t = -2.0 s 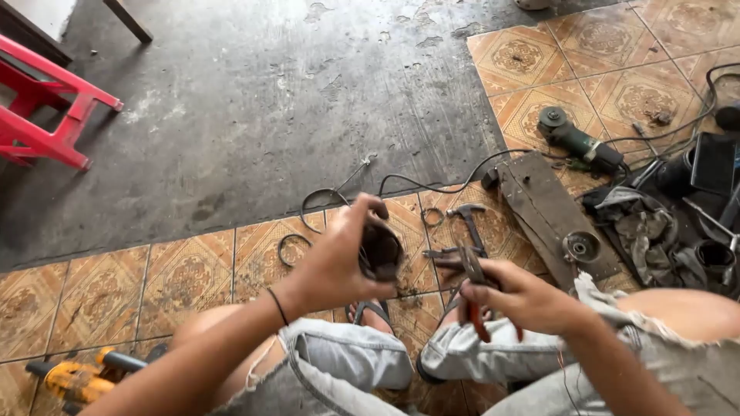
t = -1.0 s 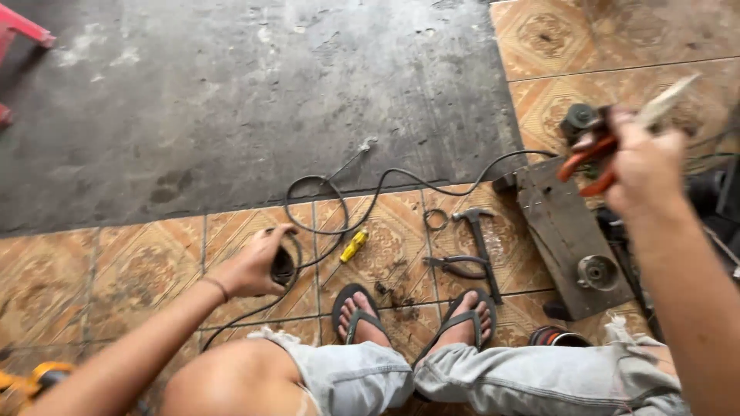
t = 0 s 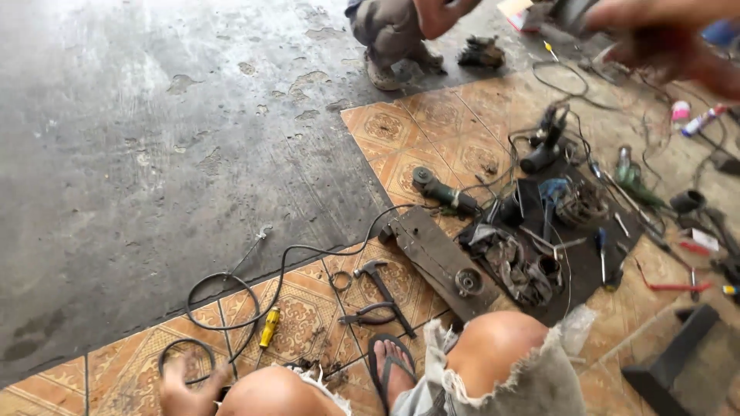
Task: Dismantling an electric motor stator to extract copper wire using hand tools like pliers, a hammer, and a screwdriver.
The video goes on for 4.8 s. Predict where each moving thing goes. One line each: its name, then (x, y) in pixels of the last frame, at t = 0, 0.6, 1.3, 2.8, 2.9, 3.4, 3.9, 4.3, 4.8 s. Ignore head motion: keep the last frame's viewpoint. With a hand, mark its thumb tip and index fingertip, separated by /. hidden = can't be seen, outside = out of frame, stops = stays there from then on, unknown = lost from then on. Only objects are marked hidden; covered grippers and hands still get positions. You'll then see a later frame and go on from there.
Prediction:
cylindrical metal stator housing: (212, 388) (215, 403) stops
orange-handled needle-nose pliers: hidden (395, 136) (298, 246) (318, 306) stops
bundle of copper wire: hidden (334, 174) hidden hidden (242, 209) (210, 212) (188, 224) (103, 227) outside
left hand: (216, 342)/(205, 327) (295, 206)/(300, 238) (172, 177)/(198, 190) (155, 147)/(207, 177) (117, 139)/(173, 171) (6, 158)/(73, 185) outside outside outside

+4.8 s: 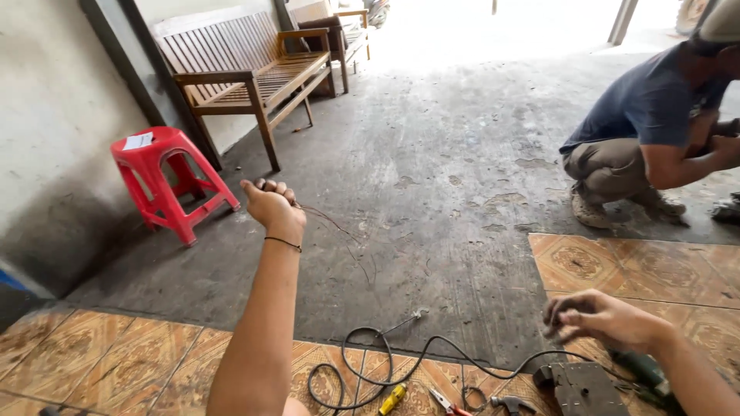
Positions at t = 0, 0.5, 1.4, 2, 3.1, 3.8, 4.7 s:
bundle of copper wire: (330, 222) (429, 227) (712, 180) (512, 258) (483, 254) (457, 227) (435, 240)
left hand: (241, 184)/(264, 190) (375, 166)/(397, 193) (507, 327)/(513, 335) (479, 252)/(483, 272) (447, 247)/(446, 234) (442, 211)/(438, 197) (435, 210)/(417, 198)
right hand: (560, 321)/(546, 321) (432, 289)/(432, 259) (708, 184)/(676, 213) (662, 233)/(652, 241) (522, 285)/(539, 314) (463, 284)/(456, 280) (461, 305)/(470, 264)

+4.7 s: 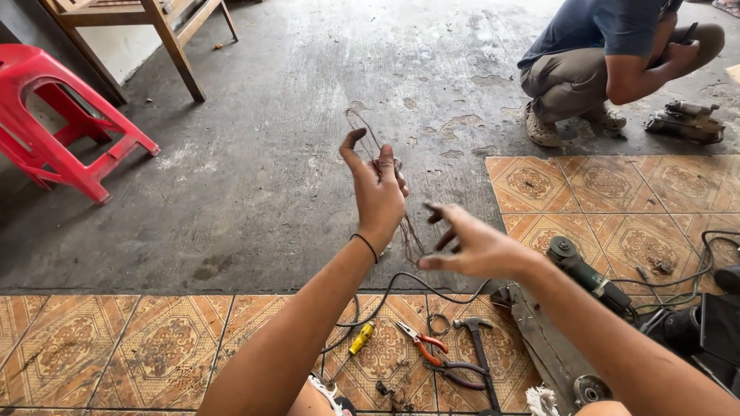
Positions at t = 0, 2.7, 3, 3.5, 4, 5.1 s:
bundle of copper wire: (387, 185) outside (663, 213) (446, 215) (415, 205) (473, 203)
left hand: (385, 148)/(364, 134) (676, 329)/(694, 351) (480, 271)/(490, 271) (378, 201)/(368, 233) (399, 195)/(411, 207) (427, 223)/(427, 216)
right hand: (418, 257)/(426, 208) outside (667, 123)/(661, 156) (443, 208)/(439, 225) (422, 218)/(414, 223) (457, 200)/(453, 211)

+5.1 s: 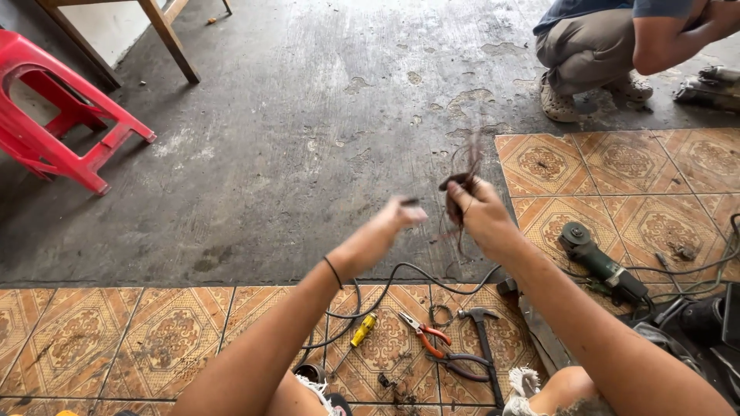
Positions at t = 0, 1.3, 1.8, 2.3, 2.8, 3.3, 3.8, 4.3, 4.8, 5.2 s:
bundle of copper wire: (468, 185) (421, 221) (415, 218) (423, 202) (417, 210) (424, 214) (436, 214) (430, 209) (418, 225) (415, 219)
left hand: (414, 210)/(418, 201) (410, 222)/(406, 233) (398, 228)/(403, 235) (391, 177)/(398, 188) (385, 171)/(393, 171) (381, 165)/(401, 156) (413, 214)/(427, 199) (436, 208)/(427, 179) (443, 212)/(429, 201) (430, 202)/(425, 194)
right hand: (451, 182)/(446, 195) (435, 249)/(437, 250) (433, 246)/(428, 243) (435, 225)/(426, 221) (412, 225)/(401, 228) (404, 238)/(400, 226) (417, 229)/(412, 223) (419, 218)/(415, 228) (413, 229)/(409, 243) (404, 237)/(401, 248)

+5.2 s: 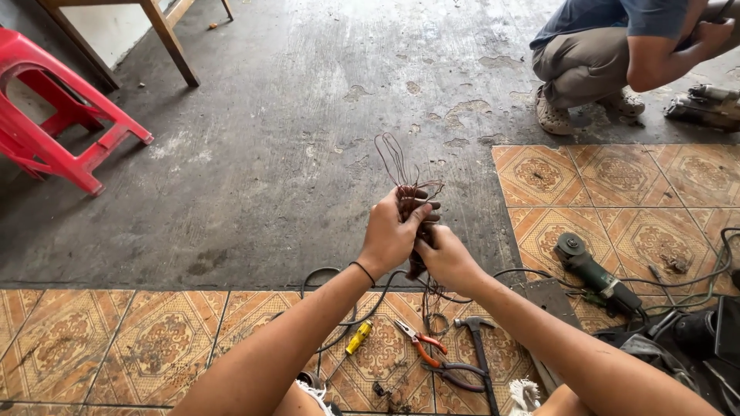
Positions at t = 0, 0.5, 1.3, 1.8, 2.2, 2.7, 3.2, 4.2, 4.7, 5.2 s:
cylindrical metal stator housing: (310, 384) (310, 384) (310, 384) (310, 384) (310, 384) (310, 384) (302, 398) (411, 376) (393, 346) (290, 336)
bundle of copper wire: (416, 225) (413, 224) (401, 261) (401, 259) (412, 264) (365, 306) stops
left hand: (433, 208)/(428, 200) (419, 202)/(411, 179) (383, 204)/(395, 218) (390, 223)/(394, 231) (369, 325)/(339, 333) (258, 385)/(256, 366) outside/(299, 385) (295, 339)/(377, 313) (351, 355)/(359, 314) (252, 339)/(288, 310)
right hand: (406, 243)/(402, 253) (415, 234)/(414, 255) (397, 295)/(395, 273) (405, 277)/(396, 267) (424, 282)/(420, 276) (387, 297)/(375, 273) outside/(545, 397) outside/(472, 403) outside/(519, 391) outside/(488, 401)

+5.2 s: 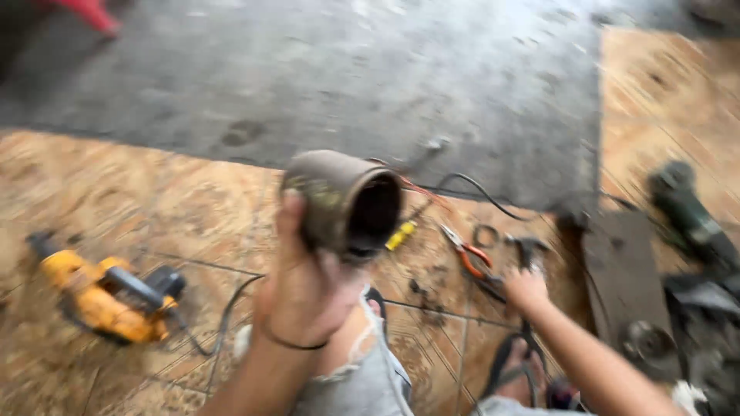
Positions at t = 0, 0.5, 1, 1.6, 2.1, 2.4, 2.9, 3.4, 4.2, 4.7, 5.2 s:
cylindrical metal stator housing: (343, 206) (344, 238) (361, 284) (390, 380) outside (425, 409) (426, 404) (414, 411) outside outside outside
orange-handled needle-nose pliers: (467, 251) (447, 254) (501, 249) outside outside outside outside outside outside outside outside
left hand: (291, 202)/(334, 174) (281, 210)/(349, 198) (272, 242)/(374, 248) (321, 370)/(381, 329) (372, 399)/(416, 356) (371, 391)/(410, 350) (375, 385)/(410, 344) (376, 375)/(398, 342) (409, 393)/(478, 389) outside outside
right hand: (513, 313)/(516, 289) (457, 280)/(458, 252) (495, 236)/(497, 249) outside outside outside outside outside/(517, 415) outside outside outside

